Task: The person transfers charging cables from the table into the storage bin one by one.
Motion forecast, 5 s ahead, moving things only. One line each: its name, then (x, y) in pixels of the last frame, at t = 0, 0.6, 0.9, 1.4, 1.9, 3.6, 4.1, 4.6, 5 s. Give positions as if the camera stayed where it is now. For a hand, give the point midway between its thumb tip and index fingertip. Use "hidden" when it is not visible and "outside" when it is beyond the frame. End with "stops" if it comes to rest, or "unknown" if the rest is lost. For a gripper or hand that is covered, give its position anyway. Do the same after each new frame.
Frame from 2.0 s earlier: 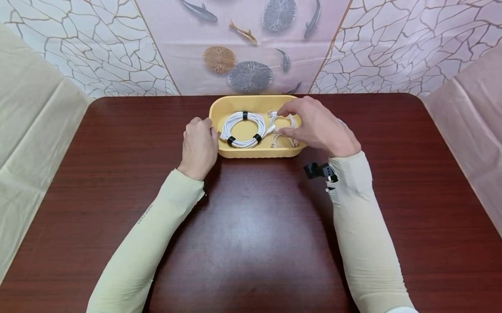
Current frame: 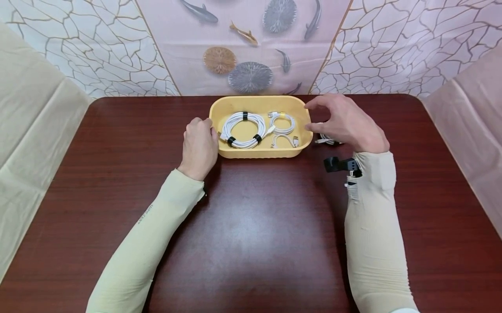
right hand: (310, 119) (316, 119) (322, 118) (326, 124) (327, 128) stops

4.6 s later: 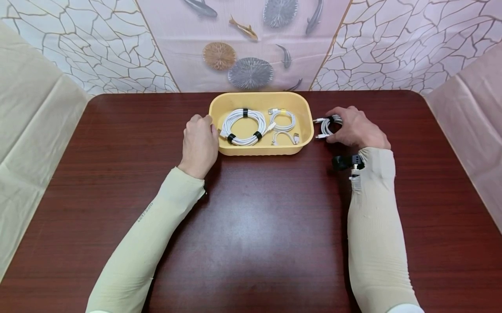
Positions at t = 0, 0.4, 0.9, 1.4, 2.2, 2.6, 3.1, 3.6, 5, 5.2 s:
medium coiled white cable with two black straps: (333, 127) (334, 126) (334, 124) (335, 123) (337, 120) (338, 119) (339, 116) (338, 114) (329, 109) (327, 108)
right hand: (331, 127) (331, 126) (332, 124) (332, 123) (334, 120) (335, 118) (336, 116) (337, 113) (328, 107) (326, 107)

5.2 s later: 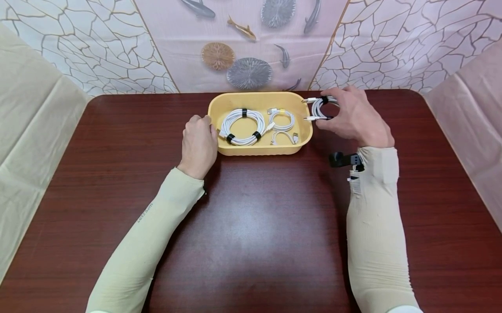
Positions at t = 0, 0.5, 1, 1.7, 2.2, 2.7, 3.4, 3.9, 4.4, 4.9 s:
medium coiled white cable with two black straps: (325, 108) (322, 107) (318, 106) (309, 106) (306, 105) (301, 106) (295, 107) (292, 105) (287, 106) (284, 106)
right hand: (325, 107) (319, 106) (316, 105) (308, 106) (304, 105) (304, 117) (299, 119) (296, 117) (290, 119) (287, 118)

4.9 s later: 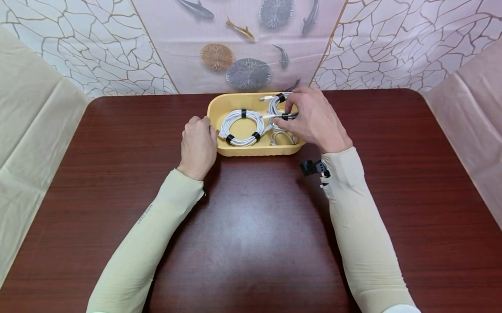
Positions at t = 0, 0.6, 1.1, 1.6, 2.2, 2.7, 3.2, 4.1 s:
medium coiled white cable with two black straps: (283, 106) (281, 107) (275, 107) (269, 108) (264, 109) (261, 111) (257, 113) (249, 118)
right hand: (287, 119) (284, 118) (279, 122) (272, 123) (267, 124) (262, 125) (260, 126) (253, 132)

